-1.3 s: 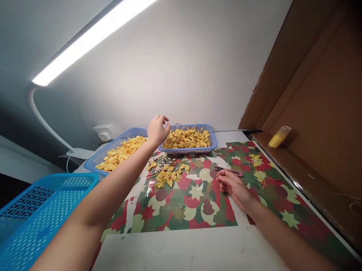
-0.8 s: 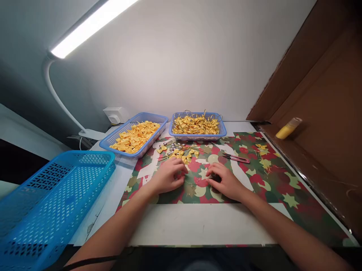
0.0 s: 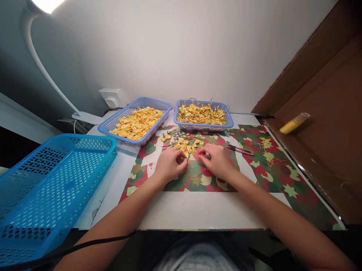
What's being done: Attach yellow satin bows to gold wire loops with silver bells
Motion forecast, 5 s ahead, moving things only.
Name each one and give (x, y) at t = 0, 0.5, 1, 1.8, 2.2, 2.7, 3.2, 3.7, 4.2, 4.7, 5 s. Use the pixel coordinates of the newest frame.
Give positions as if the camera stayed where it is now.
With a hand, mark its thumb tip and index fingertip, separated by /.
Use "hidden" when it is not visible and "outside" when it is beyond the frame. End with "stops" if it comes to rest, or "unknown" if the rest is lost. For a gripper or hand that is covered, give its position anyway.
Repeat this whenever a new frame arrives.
needle with yellow thread: (187, 159) (190, 156) (195, 156) (199, 157) (201, 166) (201, 165) (201, 164) stops
left hand: (186, 159)/(184, 162) (189, 160)/(189, 159) (194, 156)/(189, 168) (198, 157)/(200, 159) (204, 169)/(203, 173) (201, 164)/(198, 169) (201, 163)/(199, 169) (197, 164)/(194, 172) (198, 167)/(194, 174) (197, 167)/(191, 170) (196, 165)/(191, 169)
right hand: (198, 158)/(197, 159) (196, 151)/(197, 153) (205, 155)/(205, 154) (204, 163)/(202, 167) (203, 162)/(203, 165) (203, 166)/(206, 170) (202, 165)/(204, 168) (203, 165)/(204, 168) (201, 166)/(203, 170) (201, 164)/(203, 169) (201, 165)/(203, 167)

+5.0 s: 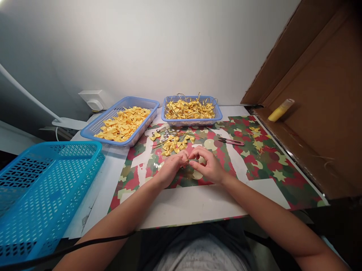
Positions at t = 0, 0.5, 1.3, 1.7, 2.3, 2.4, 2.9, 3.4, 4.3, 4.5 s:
left hand: (185, 161)/(180, 165) (186, 162)/(181, 166) (186, 154)/(185, 153) (186, 152)/(185, 153) (185, 151)/(185, 151) (186, 151)/(185, 151) (185, 150)/(184, 150) (185, 150)/(184, 149) (188, 156)/(187, 158) (189, 165)/(187, 167)
right hand: (190, 161)/(192, 162) (187, 162)/(191, 163) (190, 163)/(194, 166) (190, 166)/(192, 164) (189, 167)/(191, 168) (186, 167)/(189, 164) (190, 166)/(191, 170) (187, 171)/(188, 162) (188, 170)/(187, 164) (190, 168)/(189, 169)

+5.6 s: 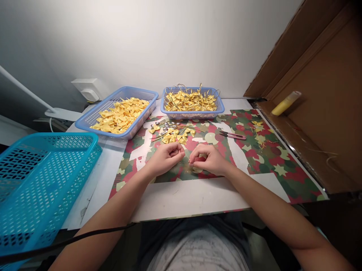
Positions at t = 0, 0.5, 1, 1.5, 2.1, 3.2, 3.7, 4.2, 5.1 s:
pink thread snips: (232, 135) (232, 135) (232, 135) (233, 138) (265, 147) (273, 146) (256, 144) (241, 147) (241, 147)
needle with yellow thread: (187, 159) (186, 155) (181, 152) (197, 146) (247, 136) (262, 139) (255, 127) (218, 135) (215, 124)
left hand: (185, 154)/(182, 158) (188, 154)/(184, 158) (182, 152)/(176, 155) (197, 143)/(192, 149) (247, 135)/(241, 140) (263, 140)/(258, 144) (254, 126)/(248, 131) (217, 133)/(213, 139) (191, 150)/(195, 145)
right hand: (192, 163)/(192, 166) (188, 159)/(190, 159) (204, 150)/(205, 154) (228, 138)/(231, 139) (265, 142)/(253, 153) (273, 138)/(261, 149) (251, 145)/(249, 146) (212, 146)/(200, 157) (219, 123)/(219, 125)

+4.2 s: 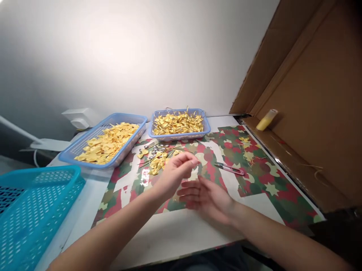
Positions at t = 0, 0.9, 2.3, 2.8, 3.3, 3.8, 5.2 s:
yellow satin bow: hidden hidden (177, 166) (191, 164) stops
needle with yellow thread: (200, 163) (199, 150) (189, 169) (195, 162) (193, 163) (193, 168) (194, 169)
left hand: (198, 162)/(195, 167) (177, 177)/(182, 171) (178, 160)/(175, 159) (192, 167)/(192, 165) (190, 168)/(190, 162) (186, 164)/(187, 158) (188, 167)/(188, 161)
right hand: (197, 172)/(186, 185) (202, 150)/(203, 150) (191, 169)/(190, 170) (200, 162)/(196, 164) (201, 160)/(198, 162) (198, 169)/(195, 172) (199, 170)/(197, 175)

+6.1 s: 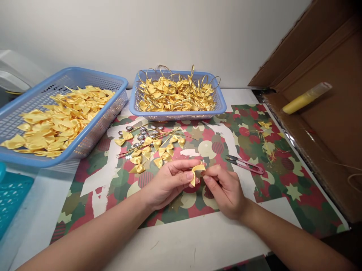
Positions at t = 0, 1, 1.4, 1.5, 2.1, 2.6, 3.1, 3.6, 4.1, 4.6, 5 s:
yellow satin bow: (196, 172) (195, 172) (198, 173) (199, 172) (200, 170) (204, 174) (196, 170) (189, 163) stops
needle with yellow thread: (201, 176) (201, 175) (199, 176) (199, 175) (200, 174) (200, 171) (255, 164) (201, 178) (193, 174) (194, 177) (196, 176)
left hand: (197, 175)/(199, 164) (195, 175)/(198, 162) (199, 177)/(201, 164) (199, 175)/(202, 163) (201, 175)/(201, 161) (207, 177)/(212, 166) (188, 171)/(206, 164) (133, 150)/(144, 146) (129, 147)/(131, 148) (187, 181)/(186, 183) (193, 182)/(190, 175)
right hand: (208, 176)/(207, 185) (208, 175)/(206, 186) (206, 176)/(202, 187) (205, 176)/(202, 185) (205, 169)/(200, 175) (205, 169)/(200, 173) (297, 168)/(280, 171) (213, 167)/(209, 171) (195, 171)/(195, 172) (198, 180)/(196, 184) (200, 180)/(197, 185)

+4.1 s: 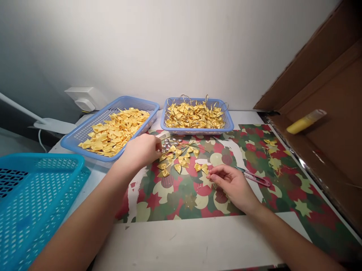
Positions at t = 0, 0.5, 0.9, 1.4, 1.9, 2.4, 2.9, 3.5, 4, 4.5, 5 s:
yellow satin bow: (201, 168) (201, 168) (201, 168) (201, 168) (201, 168) (210, 175) (213, 168) (212, 164) (213, 167) (206, 160) (205, 159)
small silver bell: hidden (203, 174) (205, 173) (210, 176) (214, 177) (219, 177) hidden hidden (216, 176) (214, 175) (214, 172)
needle with yellow thread: (207, 177) (208, 178) (210, 178) (210, 178) (214, 176) (226, 170) (220, 169) (219, 173) (218, 174) (218, 172) (221, 175)
left hand: (158, 153)/(159, 154) (203, 179)/(203, 182) (208, 181)/(205, 176) (211, 177)/(209, 179) (212, 177)/(215, 173) (205, 174)/(204, 176) (212, 173)/(209, 168) (212, 167)/(206, 170) (214, 169)/(207, 167) (208, 161)/(202, 162) (207, 161)/(201, 162)
right hand: (209, 173)/(208, 176) (212, 181)/(210, 184) (213, 181)/(211, 185) (211, 179)/(210, 183) (217, 177)/(214, 180) (230, 170)/(226, 173) (221, 166)/(217, 170) (222, 175)/(223, 187) (219, 174)/(223, 187) (229, 172)/(223, 175) (229, 170)/(225, 174)

